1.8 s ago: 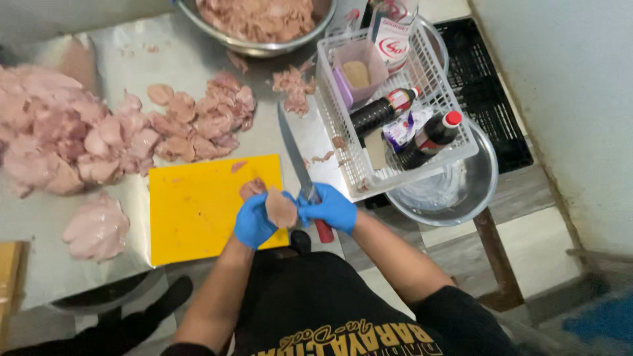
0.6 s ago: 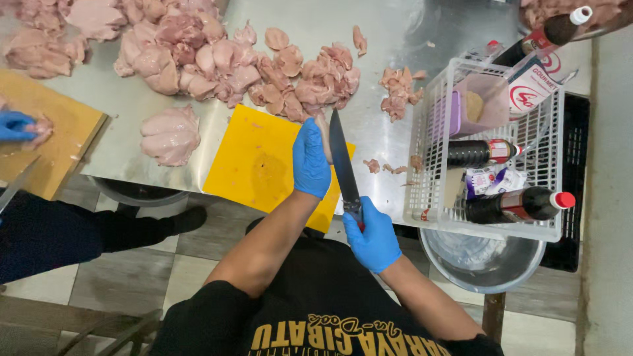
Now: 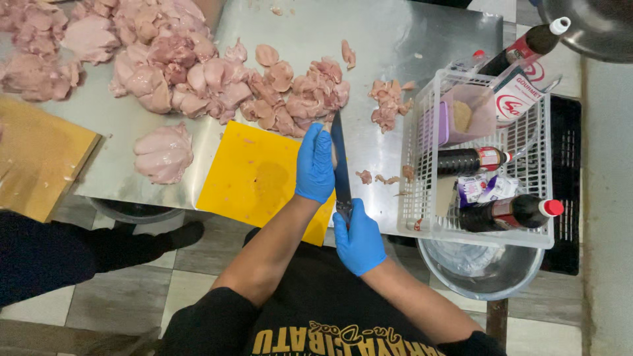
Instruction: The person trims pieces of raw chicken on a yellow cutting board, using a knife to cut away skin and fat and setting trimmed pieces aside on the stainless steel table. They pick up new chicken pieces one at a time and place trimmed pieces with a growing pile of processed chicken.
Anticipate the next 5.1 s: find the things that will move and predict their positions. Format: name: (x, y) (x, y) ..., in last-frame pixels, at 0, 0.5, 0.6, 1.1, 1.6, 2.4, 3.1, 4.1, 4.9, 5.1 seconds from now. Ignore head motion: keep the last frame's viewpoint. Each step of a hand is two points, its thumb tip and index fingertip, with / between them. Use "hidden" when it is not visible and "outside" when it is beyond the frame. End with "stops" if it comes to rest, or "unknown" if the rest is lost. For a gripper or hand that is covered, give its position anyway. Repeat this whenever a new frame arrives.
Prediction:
red-handled kitchen knife: (342, 176) (344, 153) (338, 162) (339, 172) (354, 177) (341, 181) (356, 150) (369, 172) stops
thin round chicken slice: (329, 143) (342, 145) (341, 144) (343, 153) (341, 157) (333, 168) (325, 178) (343, 189) (335, 179) (305, 146)
left hand: (325, 137)/(327, 126) (334, 137)/(331, 122) (329, 133)/(334, 128) (329, 139)/(338, 156) (337, 162)/(343, 151) (325, 168)/(329, 145) (340, 184)/(343, 175) (327, 180)/(329, 182) (325, 179)/(331, 175) (298, 142)/(298, 147)
right hand: (336, 214)/(347, 203) (338, 200)/(349, 189) (337, 205)/(348, 196) (343, 215)/(356, 210) (363, 217)/(370, 208) (360, 212)/(368, 198) (336, 193)/(347, 185) (349, 193)/(348, 186) (350, 181)/(347, 177) (352, 183)/(351, 181)

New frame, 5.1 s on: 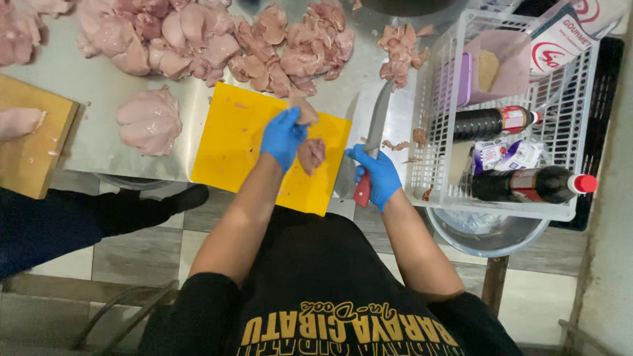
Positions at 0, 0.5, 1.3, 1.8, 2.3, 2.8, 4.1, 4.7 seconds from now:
red-handled kitchen knife: (374, 143) (378, 173) (349, 164) (327, 181) (312, 182) (346, 178) (349, 138) (334, 165)
small raw chicken chunk: (312, 155) (311, 155) (313, 151) (300, 159) (304, 159) (311, 157) (324, 150) (331, 150)
left hand: (295, 106)/(296, 111) (303, 144)/(291, 149) (307, 157)/(302, 152) (286, 162)/(274, 157) (301, 173)/(286, 154) (301, 157)/(303, 148) (294, 171)/(287, 160) (327, 158)/(324, 140)
right hand: (357, 152)/(356, 149) (364, 185)/(364, 181) (341, 180)/(341, 183) (332, 209)/(340, 203) (325, 207)/(330, 200) (347, 201)/(354, 199) (348, 168)/(357, 161) (339, 198)/(346, 197)

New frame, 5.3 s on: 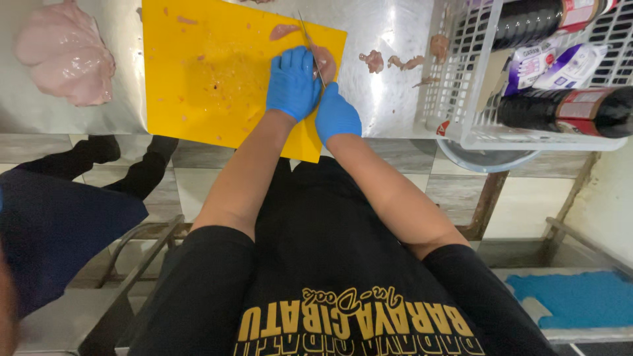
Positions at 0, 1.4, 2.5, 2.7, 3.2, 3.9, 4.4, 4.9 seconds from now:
red-handled kitchen knife: (315, 61) (373, 124) (359, 110) (355, 110) (360, 64) (320, 81) (333, 89) (372, 106)
small raw chicken chunk: (322, 64) (333, 76) (319, 39) (314, 34) (335, 63) (304, 65) (311, 69) (311, 56)
left hand: (318, 76)/(313, 58) (332, 75)/(338, 68) (308, 34)/(327, 55) (315, 39)/(324, 47) (342, 65)/(347, 64) (303, 72)/(316, 78) (330, 78)/(337, 69) (301, 56)/(327, 39)
right hand: (329, 107)/(332, 95) (369, 145)/(379, 139) (364, 168)/(370, 156) (361, 164)/(372, 155) (365, 136)/(378, 126) (332, 143)/(345, 132) (338, 150)/(352, 143) (373, 131)/(360, 131)

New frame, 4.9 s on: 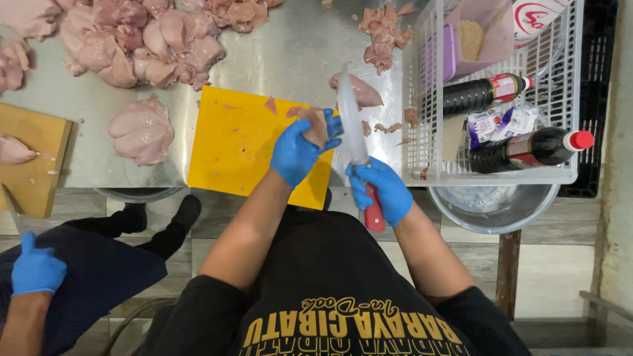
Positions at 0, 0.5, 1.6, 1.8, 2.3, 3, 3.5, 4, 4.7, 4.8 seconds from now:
red-handled kitchen knife: (357, 150) (373, 177) (386, 195) (374, 183) (353, 177) (310, 151) (293, 167) (345, 175) (363, 192) (357, 193)
small raw chicken chunk: (314, 126) (269, 52) hidden hidden hidden hidden hidden hidden hidden hidden
raw chicken breast fillet: (360, 92) (360, 92) (340, 112) (309, 143) (271, 133) (261, 130) (270, 127) (269, 128) (278, 133) (279, 136)
left hand: (305, 123)/(324, 113) (259, 41)/(274, 47) (344, 110)/(339, 99) (323, 143)/(323, 141) (262, 123)/(257, 102) (279, 173)/(281, 169) (289, 186)/(293, 171) (287, 180)/(285, 182) (270, 142)/(263, 124) (273, 146)/(264, 132)
right hand: (359, 169)/(350, 170) (368, 191)/(365, 193) (377, 206)/(380, 212) (368, 194)/(368, 198) (347, 191)/(349, 194) (325, 181)/(322, 164) (318, 173)/(317, 164) (368, 185)/(367, 172) (364, 212)/(368, 217) (357, 213)/(361, 219)

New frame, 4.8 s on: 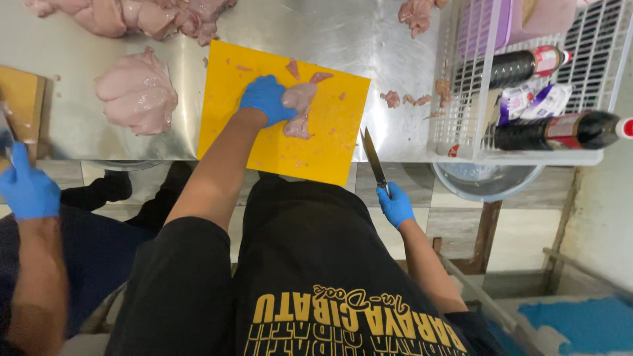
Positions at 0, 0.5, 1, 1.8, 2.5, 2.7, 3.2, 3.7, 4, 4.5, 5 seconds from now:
red-handled kitchen knife: (377, 166) (373, 184) (322, 152) (322, 135) (314, 135) (311, 119) (304, 128) (296, 171) (300, 196) (299, 130) (299, 147)
raw chicken breast fillet: (299, 104) (351, 117) (320, 116) (326, 117) (326, 115) (326, 116) (325, 115) (321, 117) stops
pink chicken slice: hidden hidden hidden hidden hidden hidden hidden hidden (286, 106) (268, 114) (214, 20)
left hand: (293, 115)/(281, 98) (350, 120)/(350, 106) (285, 105)/(276, 103) (308, 122)/(298, 112) (303, 114)/(296, 113) (301, 115)/(296, 114) (300, 116)/(295, 115) (305, 117)/(294, 104) (288, 104)/(289, 98) (266, 115)/(274, 109) (194, 32)/(196, 14)
right hand: (376, 187)/(379, 193) (364, 202)/(367, 208) (319, 176)/(321, 182) (318, 162)/(327, 166) (307, 161)/(316, 164) (300, 143)/(310, 149) (294, 144)/(303, 151) (295, 197)/(305, 199) (304, 219)/(308, 222) (292, 166)/(303, 159) (295, 177)/(302, 176)

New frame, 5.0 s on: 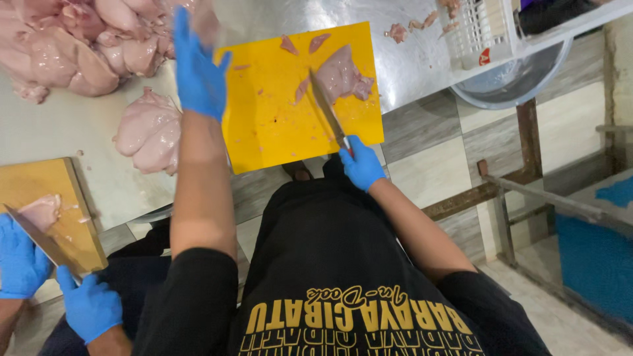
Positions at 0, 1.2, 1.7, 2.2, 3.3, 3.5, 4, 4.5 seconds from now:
red-handled kitchen knife: (330, 116) (339, 117) (334, 128) (353, 161) (347, 107) (344, 107) (339, 101) (334, 92)
curved chicken slice: hidden hidden hidden (318, 90) (248, 76) stops
left hand: (193, 42)/(186, 24) (324, 76)/(318, 79) (321, 74)/(315, 77) (324, 99)/(319, 77) (331, 63)/(322, 66) (330, 65)/(322, 67) (327, 69)/(321, 69) (324, 70)/(318, 70)
right hand: (338, 147)/(343, 144) (339, 134)/(346, 135) (339, 146)/(348, 148) (365, 184)/(370, 185) (348, 136)/(356, 141) (346, 137)/(354, 141) (338, 128)/(344, 130) (334, 112)/(337, 118)

